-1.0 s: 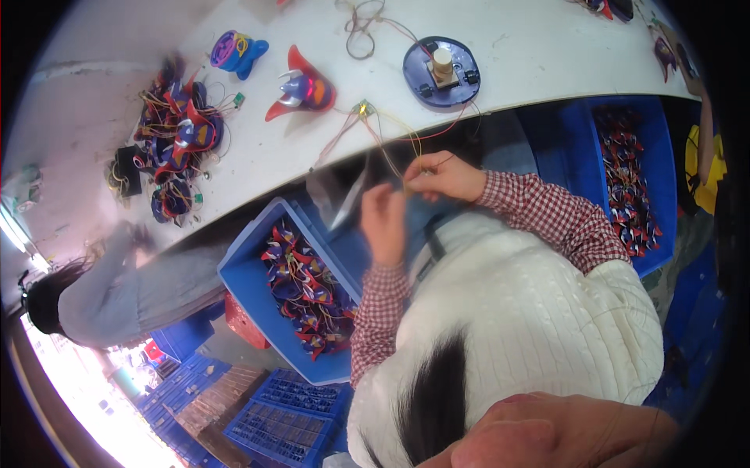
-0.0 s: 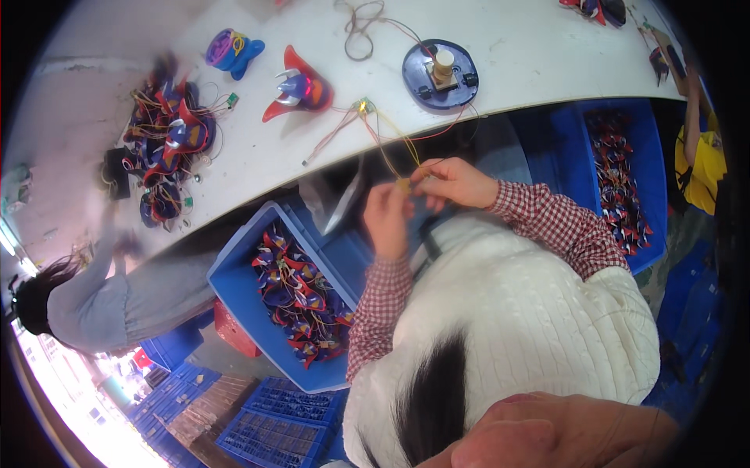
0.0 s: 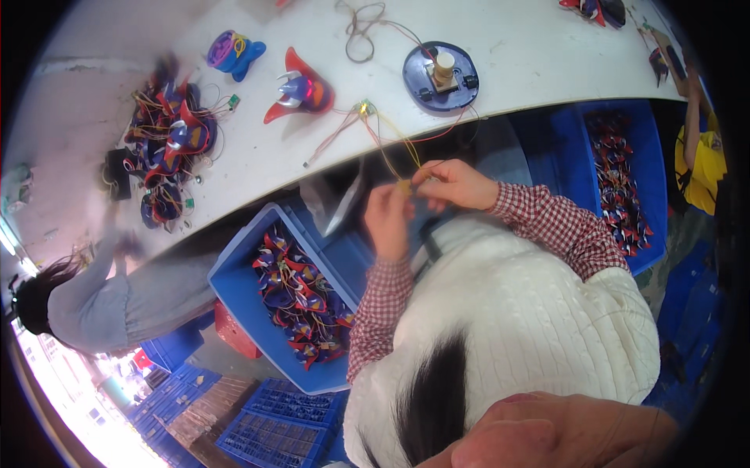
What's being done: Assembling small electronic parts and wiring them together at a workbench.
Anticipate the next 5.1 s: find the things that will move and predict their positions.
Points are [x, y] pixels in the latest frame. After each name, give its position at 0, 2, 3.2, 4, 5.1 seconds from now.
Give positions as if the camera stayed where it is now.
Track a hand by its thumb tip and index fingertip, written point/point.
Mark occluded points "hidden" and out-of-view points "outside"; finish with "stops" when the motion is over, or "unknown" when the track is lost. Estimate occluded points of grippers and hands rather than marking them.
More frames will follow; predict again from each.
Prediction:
purple toy head with red horns: [302, 91] [302, 91] [302, 91] [302, 91] [409, 65]
small circuit boards with wires: [398, 170] [398, 165] [371, 132] [371, 132] [445, 138]
wooden test plug with leads: [443, 70] [443, 70] [446, 63] [484, 15] [474, 24]
left hand: [398, 192]/[399, 188] [406, 185]/[403, 177] [461, 108]/[418, 58] [362, 129]/[331, 122] [417, 89]/[398, 70]

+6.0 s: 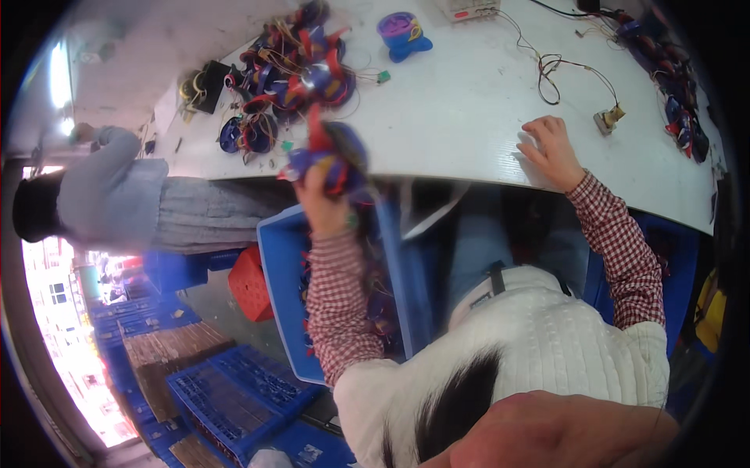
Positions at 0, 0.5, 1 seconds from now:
purple toy head with red horns: [319, 166] [289, 138] [274, 125]
round blue toy base: [343, 150] [309, 145] [289, 136]
small circuit boards with wires: [353, 219] [316, 178] hidden
left hand: [318, 162]/[313, 150] [291, 135]/[283, 135] [268, 162]/[265, 151]
right hand: [527, 144]/[527, 127] [526, 150]/[527, 137] [511, 151]/[513, 142]

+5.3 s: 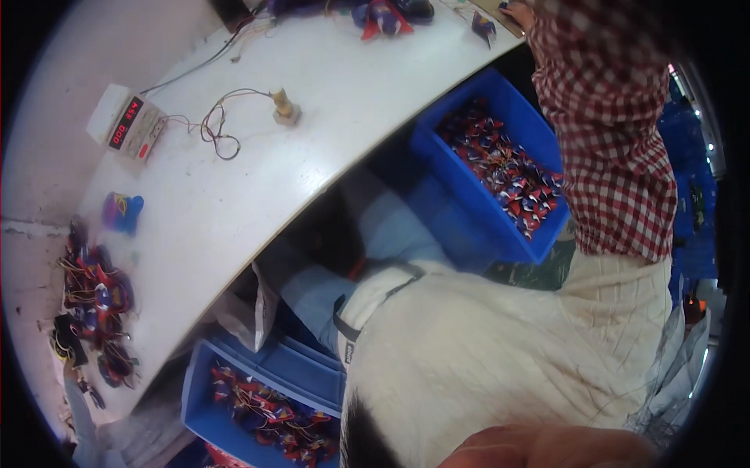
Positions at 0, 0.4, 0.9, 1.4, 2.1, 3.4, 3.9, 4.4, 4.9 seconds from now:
purple toy head with red horns: [483, 28] [483, 28] [483, 28] [483, 28] hidden [183, 215] [191, 177] [177, 178] [192, 180]
round blue toy base: [416, 11] [416, 11] [416, 11] [414, 15] [452, 59] [375, 126] [355, 130] [353, 133] [348, 125]
small circuit boards with wires: hidden hidden hidden hidden hidden [299, 297] [305, 251] [299, 224] [356, 257]
left hand: [152, 444]/[138, 467] [132, 438]/[97, 442] [241, 279]/[225, 258] [374, 125]/[367, 114] [435, 88]/[423, 54] [174, 225]/[176, 188] [208, 199]/[186, 188] [184, 169]/[172, 159] [194, 144]/[186, 118]

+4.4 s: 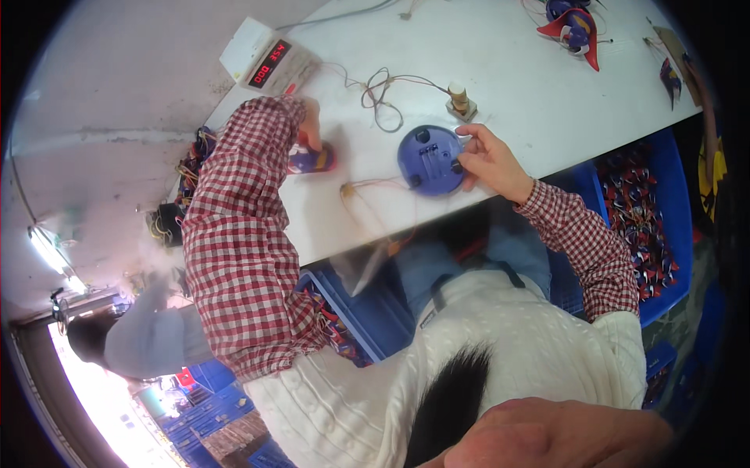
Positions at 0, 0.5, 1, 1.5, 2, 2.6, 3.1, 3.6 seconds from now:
wooden test plug with leads: [461, 103] [461, 103] [444, 97] [440, 138] [441, 140] [433, 152] stops
round blue toy base: [431, 160] [433, 151] [431, 148] [437, 144] [437, 146] [433, 157] stops
small circuit boards with wires: [370, 218] [395, 247] [395, 247] [395, 247] [395, 247] [395, 247] [390, 250] [390, 252]
left hand: [315, 150]/[307, 137] [324, 135]/[320, 111] [403, 144]/[390, 135] [413, 147]/[407, 136] [411, 147]/[406, 135] [411, 254]/[414, 249] [410, 250]/[415, 252] [354, 225]/[345, 215]
right hand: [463, 161]/[457, 137] [474, 149]/[477, 123] [434, 108]/[445, 90] [432, 139]/[438, 127] [434, 147]/[438, 131] [443, 261]/[436, 247] [420, 245]/[415, 237] [421, 244]/[418, 244]

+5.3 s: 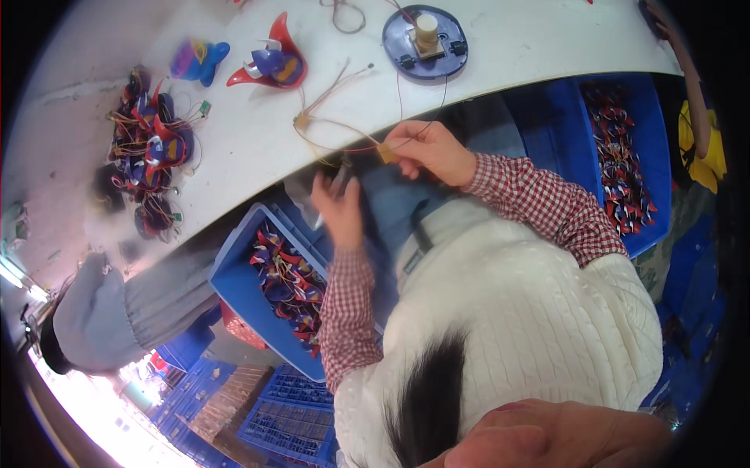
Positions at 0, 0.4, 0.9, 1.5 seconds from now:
small circuit boards with wires: [373, 144] [370, 147] [360, 168] [358, 171]
left hand: [341, 183]/[320, 175] [356, 172]/[350, 159] [365, 180]/[371, 174] [373, 175]/[380, 175]
right hand: [394, 145]/[387, 147] [398, 141]/[388, 145] [391, 154]/[380, 158] [389, 166]/[380, 162]

